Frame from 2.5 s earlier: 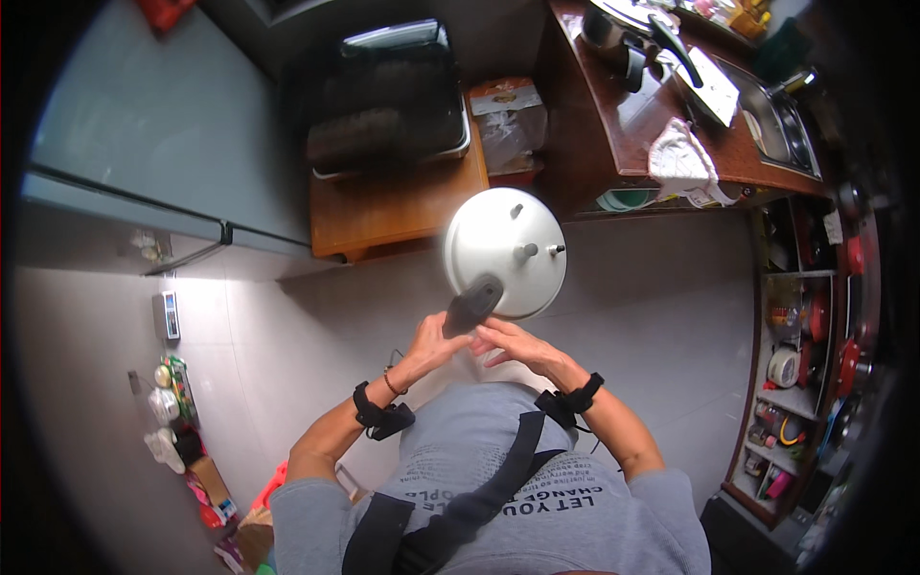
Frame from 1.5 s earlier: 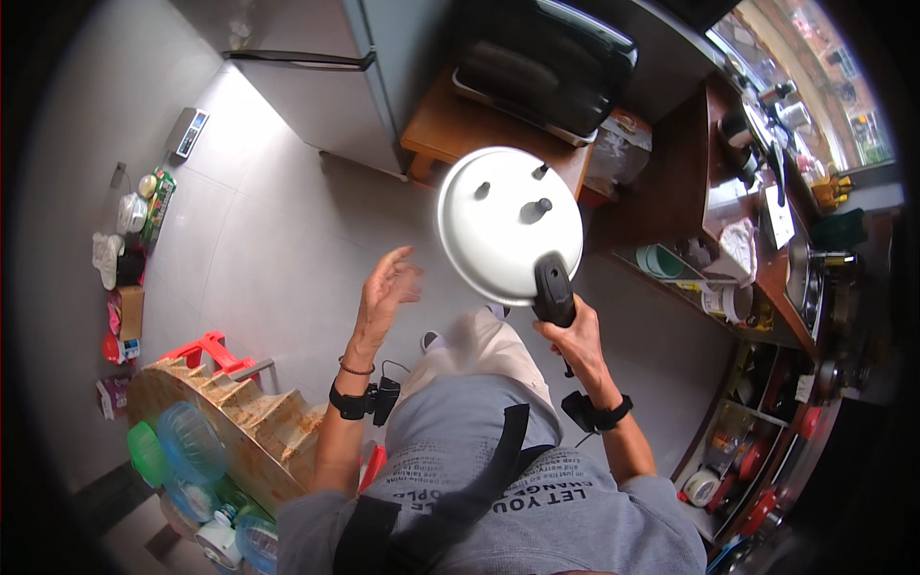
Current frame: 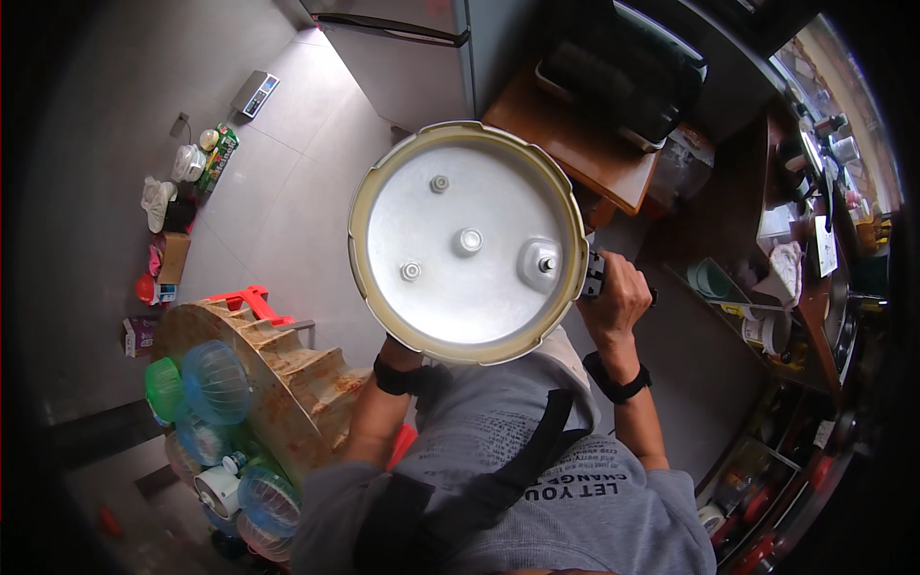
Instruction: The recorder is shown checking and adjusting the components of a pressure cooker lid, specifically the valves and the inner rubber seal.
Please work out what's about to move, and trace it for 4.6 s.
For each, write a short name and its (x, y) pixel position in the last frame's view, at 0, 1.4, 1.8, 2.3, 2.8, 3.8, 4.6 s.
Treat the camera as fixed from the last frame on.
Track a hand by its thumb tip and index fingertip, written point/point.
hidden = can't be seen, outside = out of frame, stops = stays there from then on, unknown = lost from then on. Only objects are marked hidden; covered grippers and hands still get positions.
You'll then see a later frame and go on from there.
silver pressure cooker lid with black handle: (469, 241) (460, 285) (457, 303) (471, 318) (474, 321) (493, 335) (489, 329)
right hand: (590, 276)/(599, 261) (572, 316)/(574, 302) (550, 364)/(553, 331) (555, 369)/(562, 349) (492, 291)/(502, 280) (500, 291)/(505, 285) (497, 284)/(503, 270)

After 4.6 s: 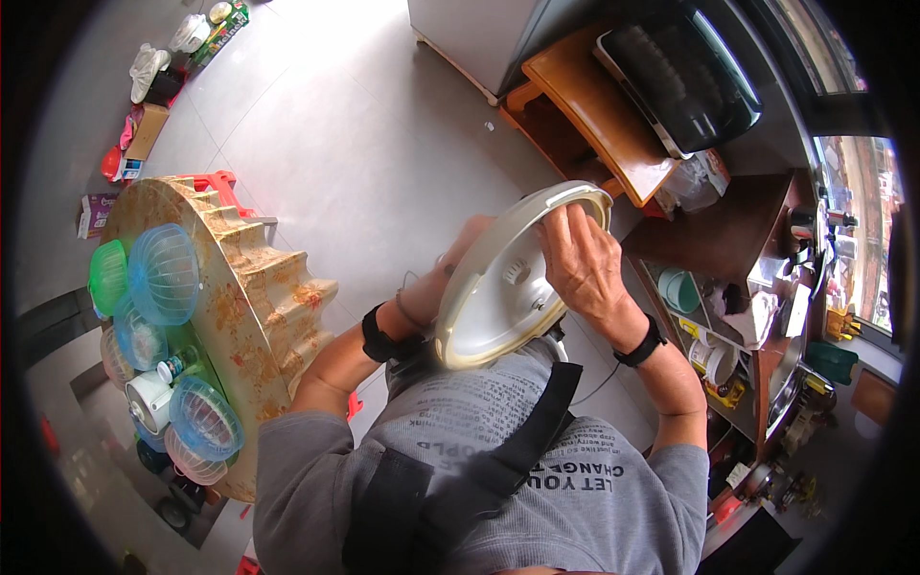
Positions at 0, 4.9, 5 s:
silver pressure cooker lid with black handle: (517, 275) (476, 207) (490, 197)
right hand: (538, 229)/(552, 217) (548, 286)/(565, 255) (554, 283)/(564, 250)

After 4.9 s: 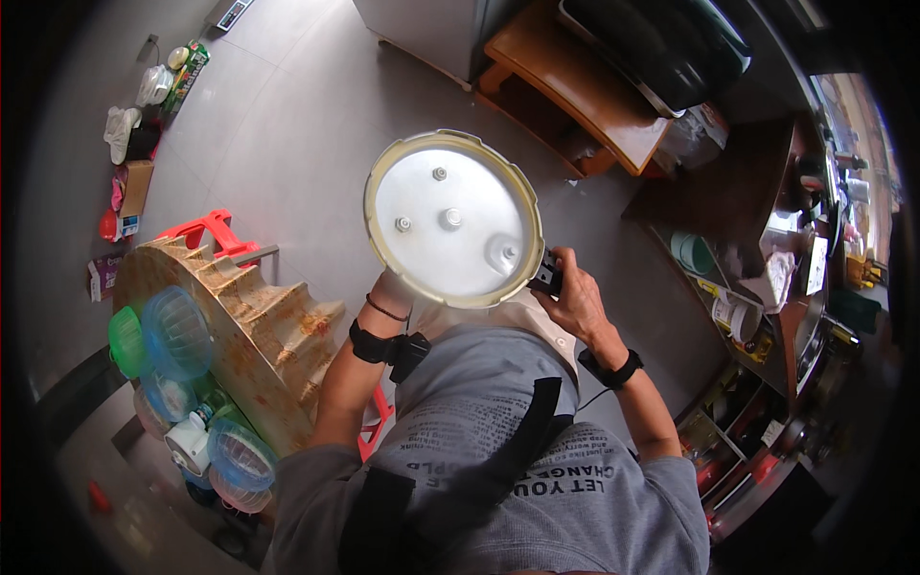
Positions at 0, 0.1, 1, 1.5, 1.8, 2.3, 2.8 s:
silver pressure cooker lid with black handle: (453, 220) (463, 209) (529, 190) (569, 150) (581, 119) (604, 107) (614, 101)
right hand: (540, 290)/(554, 256) (547, 286)/(553, 250) (559, 240)/(566, 244) (575, 199)/(577, 203) (577, 164)/(579, 167) (591, 111)/(592, 111) (601, 115)/(597, 123)

